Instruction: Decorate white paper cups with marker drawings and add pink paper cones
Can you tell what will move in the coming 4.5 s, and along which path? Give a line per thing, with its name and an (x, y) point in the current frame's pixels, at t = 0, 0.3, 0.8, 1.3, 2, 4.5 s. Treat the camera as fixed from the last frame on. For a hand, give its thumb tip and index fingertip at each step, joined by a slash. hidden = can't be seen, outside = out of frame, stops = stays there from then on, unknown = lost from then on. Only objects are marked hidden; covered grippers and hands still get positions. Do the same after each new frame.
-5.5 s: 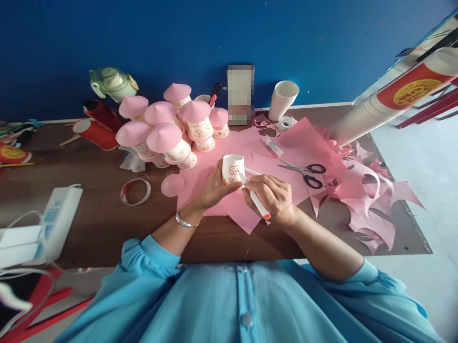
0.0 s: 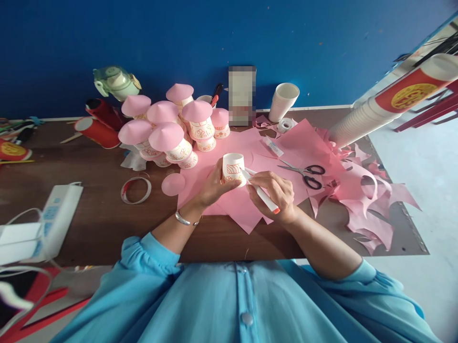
white marker with red end: (261, 192) (260, 194) (255, 198) (250, 200) (253, 197) (257, 193)
right hand: (250, 183)/(249, 185) (249, 185)/(248, 187) (243, 189)/(243, 189) (239, 191)/(239, 192) (244, 188)/(241, 188) (248, 184)/(247, 187)

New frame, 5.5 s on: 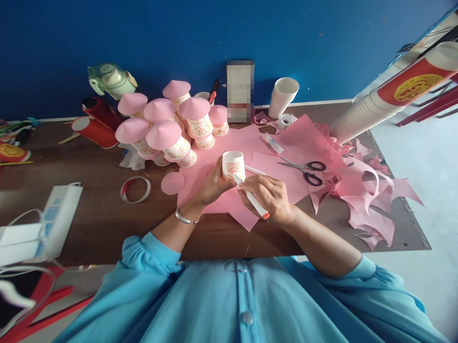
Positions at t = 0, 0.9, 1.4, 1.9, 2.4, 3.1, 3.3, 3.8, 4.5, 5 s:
white marker with red end: (251, 196) (255, 191) (258, 189) (261, 192) (249, 197) (256, 191) (257, 190) (255, 197) stops
right hand: (241, 187)/(239, 189) (248, 183)/(244, 185) (250, 182)/(247, 183) (251, 182)/(248, 183) (241, 187)/(240, 188) (248, 183)/(246, 184) (251, 181)/(246, 182) (244, 186)/(243, 187) stops

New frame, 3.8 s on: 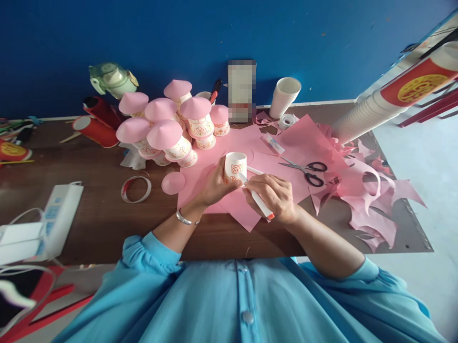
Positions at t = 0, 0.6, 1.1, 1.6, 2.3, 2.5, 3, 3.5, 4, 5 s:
short white paper cup with red drawings: (235, 167) (237, 167) (238, 167) (237, 168) (235, 168) (235, 168) (236, 168) (234, 166) (244, 174) (234, 165)
white marker with red end: (256, 197) (252, 196) (254, 195) (275, 174) (262, 160) (264, 158) (262, 163) (261, 163) (265, 164) (278, 195)
right hand: (245, 187)/(244, 187) (244, 187)/(241, 187) (245, 186)/(242, 184) (261, 178)/(257, 169) (239, 187)/(249, 151) (240, 186)/(250, 153) (236, 185)/(246, 159) (237, 184)/(246, 158) (239, 183)/(248, 157) (261, 183)/(255, 178)

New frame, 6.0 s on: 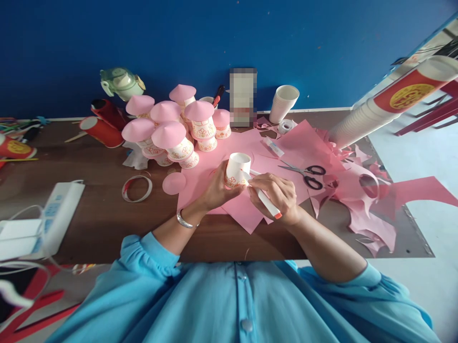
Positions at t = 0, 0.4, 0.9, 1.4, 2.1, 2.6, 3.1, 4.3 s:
left hand: (247, 185)/(237, 167) (247, 185)/(237, 166) (247, 187)/(237, 169) (247, 187)/(238, 168) (246, 187)/(237, 170) (246, 187)/(243, 168) (242, 185)/(244, 167) (236, 184)/(240, 177)

